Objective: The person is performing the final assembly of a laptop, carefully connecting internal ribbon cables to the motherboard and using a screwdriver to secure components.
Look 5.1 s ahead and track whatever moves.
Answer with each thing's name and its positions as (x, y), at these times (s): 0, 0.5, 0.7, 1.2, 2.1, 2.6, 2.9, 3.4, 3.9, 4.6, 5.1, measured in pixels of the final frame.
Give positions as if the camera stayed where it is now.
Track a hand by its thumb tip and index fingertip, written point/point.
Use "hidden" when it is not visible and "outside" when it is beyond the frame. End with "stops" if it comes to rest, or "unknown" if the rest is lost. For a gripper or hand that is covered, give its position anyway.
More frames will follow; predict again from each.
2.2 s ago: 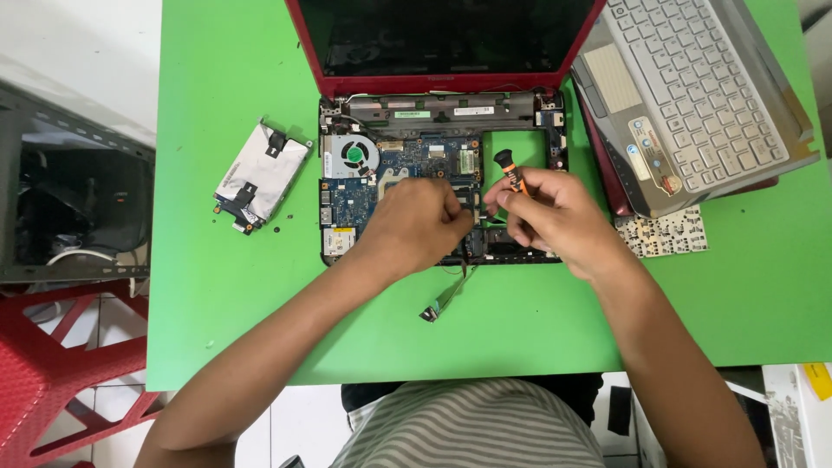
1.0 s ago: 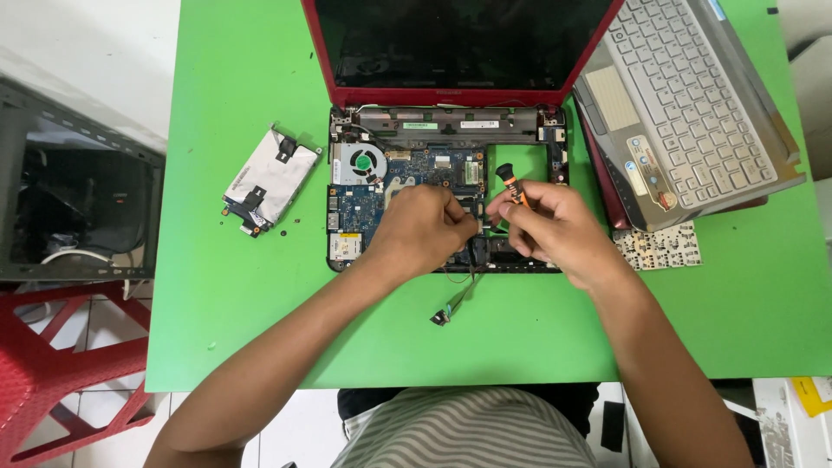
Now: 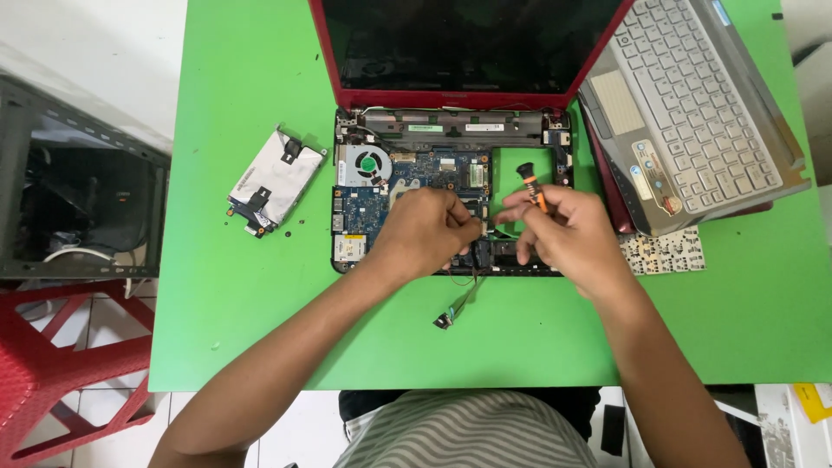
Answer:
orange and black screwdriver: (537, 198) (546, 213) stops
left hand: (476, 227)/(470, 234) (474, 226)/(470, 232) (482, 230)/(477, 235) (462, 226)/(460, 225) (461, 227)/(459, 234) (462, 224)/(459, 232) (459, 223)/(455, 232) (462, 226)/(463, 227) stops

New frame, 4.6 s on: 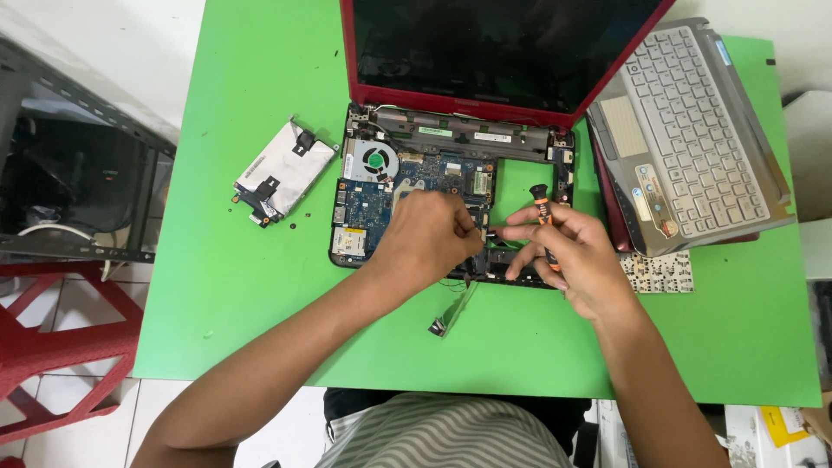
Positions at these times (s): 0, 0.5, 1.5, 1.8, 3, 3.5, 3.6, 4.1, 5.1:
orange and black screwdriver: (547, 225) (546, 225) (546, 225) (547, 224) (545, 226) (545, 226) (546, 224) (571, 211) (589, 216)
flat ribbon cable with small connector: (455, 309) (456, 307) (454, 309) (458, 308) (459, 310) (458, 308) (458, 310) (556, 210) (563, 218)
left hand: (471, 236)/(469, 235) (474, 232)/(470, 230) (475, 232)/(470, 230) (476, 234)/(470, 232) (475, 232)/(472, 231) (475, 235)/(476, 234) (475, 236)/(473, 236) (547, 224)/(559, 208) (562, 213)/(573, 206)
right hand: (530, 232)/(513, 221) (529, 233)/(512, 222) (530, 232)/(514, 221) (530, 232)/(514, 223) (529, 235)/(513, 224) (528, 235)/(512, 222) (531, 235)/(513, 222) (552, 218)/(534, 220) (566, 229)/(551, 229)

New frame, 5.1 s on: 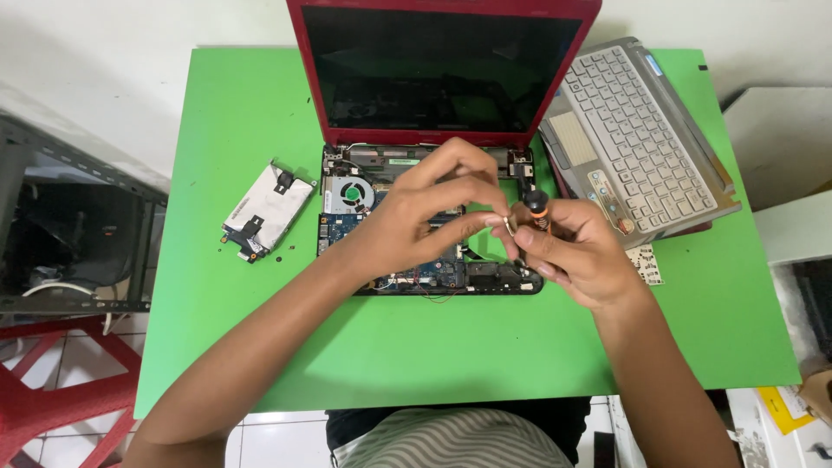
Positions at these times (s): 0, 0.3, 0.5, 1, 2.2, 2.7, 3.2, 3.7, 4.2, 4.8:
orange and black screwdriver: (541, 221) (543, 204) (533, 205) (511, 209) (557, 227) (545, 233) (529, 226) (512, 219) stops
flat ribbon cable with small connector: (508, 225) (516, 208) (514, 213) (485, 222) (471, 183) (490, 178) (487, 190) (473, 210) stops
left hand: (497, 219)/(506, 212) (483, 195)/(500, 190) (480, 206)/(488, 215) (485, 213)/(504, 206) (463, 205)/(485, 169) (476, 221)/(504, 198) (484, 208)/(496, 177) (459, 280)/(461, 279) (453, 280)/(448, 278) (452, 279)/(451, 241)
right hand: (518, 235)/(508, 236) (520, 209)/(519, 198) (516, 220)/(517, 205) (517, 214)/(498, 206) (552, 229)/(568, 213) (541, 221)/(545, 206) (482, 236)/(480, 227) (481, 247)/(478, 236) stops

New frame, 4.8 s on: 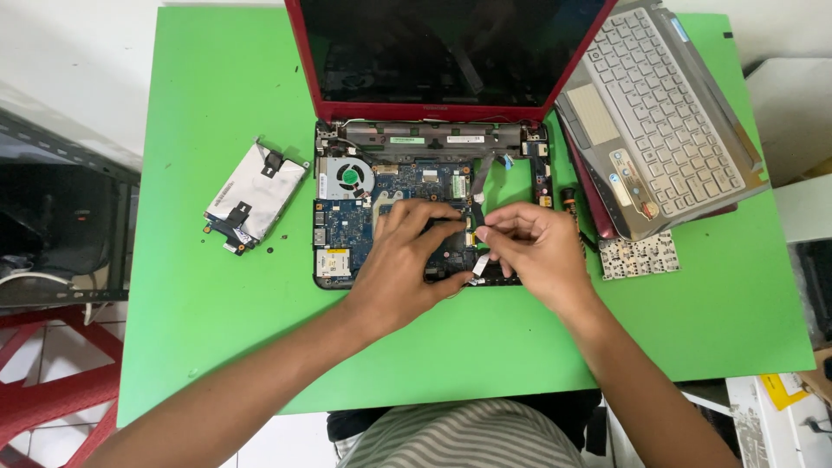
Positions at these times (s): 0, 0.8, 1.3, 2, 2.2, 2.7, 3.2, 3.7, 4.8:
right hand: (488, 237)/(485, 225) (483, 238)/(482, 225) (486, 235)/(483, 229) (489, 241)/(482, 243) (491, 243)/(485, 243) (484, 241)/(481, 239) stops

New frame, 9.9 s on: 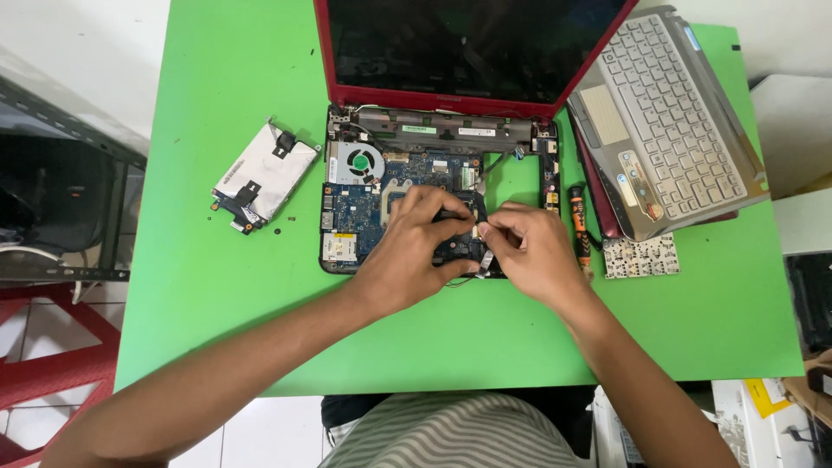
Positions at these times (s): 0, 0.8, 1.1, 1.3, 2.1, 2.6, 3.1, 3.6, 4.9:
flat ribbon cable with small connector: (480, 187) (482, 187) (480, 186) (481, 187) (477, 188) (486, 183) (500, 156) (477, 154) (487, 161)
left hand: (467, 264)/(472, 232) (467, 266)/(471, 231) (467, 263)/(467, 221) (469, 263)/(469, 225) (469, 266)/(465, 228) (456, 227)/(455, 207) (454, 232)/(459, 200) (455, 231)/(462, 201) (455, 232)/(464, 207)
right hand: (489, 227)/(488, 244) (491, 229)/(491, 241) (495, 229)/(496, 237) (494, 232)/(492, 241) (490, 234)/(487, 246) (518, 202)/(506, 198) (499, 168)/(498, 159) (490, 187)/(484, 170) (506, 185)/(492, 155)

